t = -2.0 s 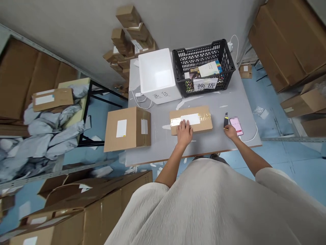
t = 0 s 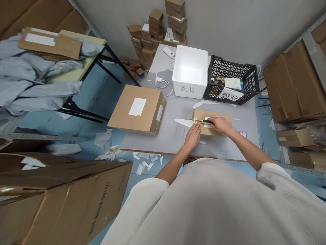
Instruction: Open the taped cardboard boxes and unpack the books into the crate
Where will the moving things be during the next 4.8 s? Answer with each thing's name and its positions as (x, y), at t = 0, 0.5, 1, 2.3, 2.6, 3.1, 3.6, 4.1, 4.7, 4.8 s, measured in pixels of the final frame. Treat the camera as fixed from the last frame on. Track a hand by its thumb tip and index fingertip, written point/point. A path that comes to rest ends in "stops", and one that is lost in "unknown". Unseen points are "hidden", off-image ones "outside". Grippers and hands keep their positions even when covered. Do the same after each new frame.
black and yellow utility knife: (206, 122) (205, 121) (206, 121) (228, 124) (235, 125) (243, 126) (239, 127) (235, 126) stops
left hand: (199, 132)/(202, 125) (199, 132)/(202, 126) (199, 132)/(202, 125) (200, 131)/(201, 123) (199, 131)/(200, 122) (210, 132)/(212, 124) (217, 135)/(217, 125) stops
right hand: (209, 123)/(208, 122) (208, 122)/(207, 122) (211, 122)/(210, 122) (232, 125)/(230, 125) (240, 127)/(238, 127) (245, 129)/(243, 128) (240, 129)/(239, 130) (237, 126)/(235, 127) (236, 128)/(234, 129) (235, 129)/(234, 130)

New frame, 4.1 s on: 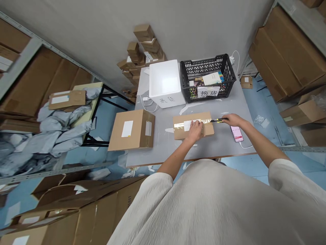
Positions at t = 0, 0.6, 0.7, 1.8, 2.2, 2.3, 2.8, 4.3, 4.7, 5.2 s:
black and yellow utility knife: (220, 120) (221, 122) (221, 122) (220, 125) (219, 124) (219, 125) (222, 118) (215, 118) (214, 114) (212, 121)
left hand: (203, 136)/(203, 124) (203, 137)/(203, 125) (203, 137)/(203, 125) (200, 124)/(203, 114) (202, 123)/(202, 113) (202, 123)/(202, 113) (202, 124)/(202, 116) (206, 125)/(199, 116) (207, 135)/(206, 118) (200, 136)/(204, 124)
right hand: (222, 121)/(221, 121) (221, 123)/(222, 124) (221, 124)/(222, 125) (221, 126)/(218, 123) (221, 128)/(217, 123) (220, 127)/(217, 122) (223, 121)/(222, 115) (213, 121)/(215, 119) (212, 117)/(215, 116) (211, 123)/(213, 124)

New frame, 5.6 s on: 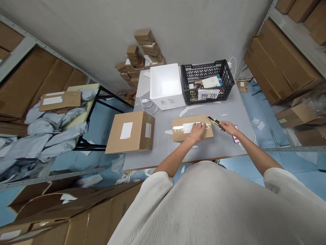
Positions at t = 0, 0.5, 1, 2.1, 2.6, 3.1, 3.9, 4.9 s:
small taped cardboard box with white labels: (193, 128) (193, 128) (193, 129) (193, 129) (192, 128) (193, 128) (192, 128) (200, 136)
black and yellow utility knife: (216, 122) (218, 124) (219, 126) (218, 128) (222, 125) (219, 128) (218, 121) (220, 116)
left hand: (202, 139)/(206, 126) (202, 140)/(205, 127) (202, 140)/(205, 127) (202, 139)/(205, 127) (201, 127)/(202, 118) (200, 126)/(201, 115) (199, 127)/(199, 120) (189, 131)/(184, 128)
right hand: (217, 123)/(218, 126) (220, 123)/(219, 123) (220, 127)/(220, 128) (219, 130)/(219, 132) (223, 125)/(223, 126) (221, 131)/(217, 126) (219, 125)/(219, 120) (218, 118)/(219, 118)

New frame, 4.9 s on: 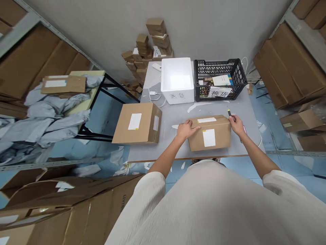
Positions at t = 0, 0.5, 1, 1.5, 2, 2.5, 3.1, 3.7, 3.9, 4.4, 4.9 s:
small taped cardboard box with white labels: (209, 133) (210, 128) (208, 123) (211, 133) (211, 127) (212, 125) stops
black and yellow utility knife: (230, 114) (233, 115) (229, 121) (235, 115) (232, 112) (212, 121) (206, 122) (205, 121) (206, 121) (212, 121) (214, 122)
left hand: (199, 127)/(193, 124) (195, 121)/(190, 113) (201, 135)/(190, 120) (196, 128)/(191, 119) (197, 129)/(198, 123) (201, 137)/(203, 126) (200, 133)/(202, 126) (200, 134)/(202, 126) (200, 134)/(202, 126) (201, 131)/(202, 125) (200, 131)/(201, 125)
right hand: (229, 116)/(229, 116) (231, 118)/(232, 118) (227, 122)/(229, 123) (234, 117)/(234, 118) (230, 116)/(230, 115) (216, 122)/(215, 123) (206, 123)/(204, 122) (206, 123)/(204, 121) (208, 122)/(206, 121) (215, 122)/(214, 123) (217, 122)/(216, 123)

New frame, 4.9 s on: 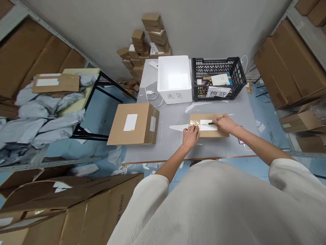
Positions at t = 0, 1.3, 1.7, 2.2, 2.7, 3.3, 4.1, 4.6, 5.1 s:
black and yellow utility knife: (212, 123) (237, 125) (241, 123) (238, 126) (234, 125) (234, 128) (234, 131) (233, 129) (237, 124)
left hand: (198, 133)/(199, 127) (196, 133)/(198, 125) (214, 140)/(217, 128) (216, 138)/(218, 126) (216, 139)/(219, 127) (216, 138)/(220, 125) (216, 125)/(218, 116) stops
right hand: (215, 124)/(214, 124) (242, 125)/(241, 126) (245, 125)/(241, 124) (241, 128)/(238, 129) (237, 125)/(235, 126) unknown

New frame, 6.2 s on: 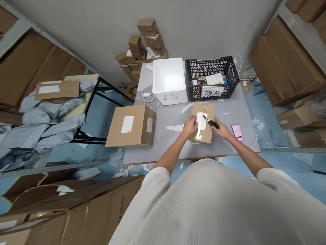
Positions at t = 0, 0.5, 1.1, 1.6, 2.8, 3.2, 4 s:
small taped cardboard box with white labels: (202, 122) (201, 124) (195, 122) stops
black and yellow utility knife: (211, 122) (218, 114) (218, 123) (224, 122) (222, 127) (224, 123) (220, 125)
left hand: (196, 122)/(197, 117) (210, 135)/(210, 119) (204, 133)/(207, 120) (204, 135)/(206, 123) (204, 134)/(206, 122) (203, 120)/(205, 114) (203, 121)/(204, 112)
right hand: (212, 126)/(212, 123) (217, 118)/(218, 116) (216, 123)/(217, 123) (224, 124)/(225, 125) (223, 128)/(224, 129) (225, 125)/(225, 127) (221, 127)/(219, 122)

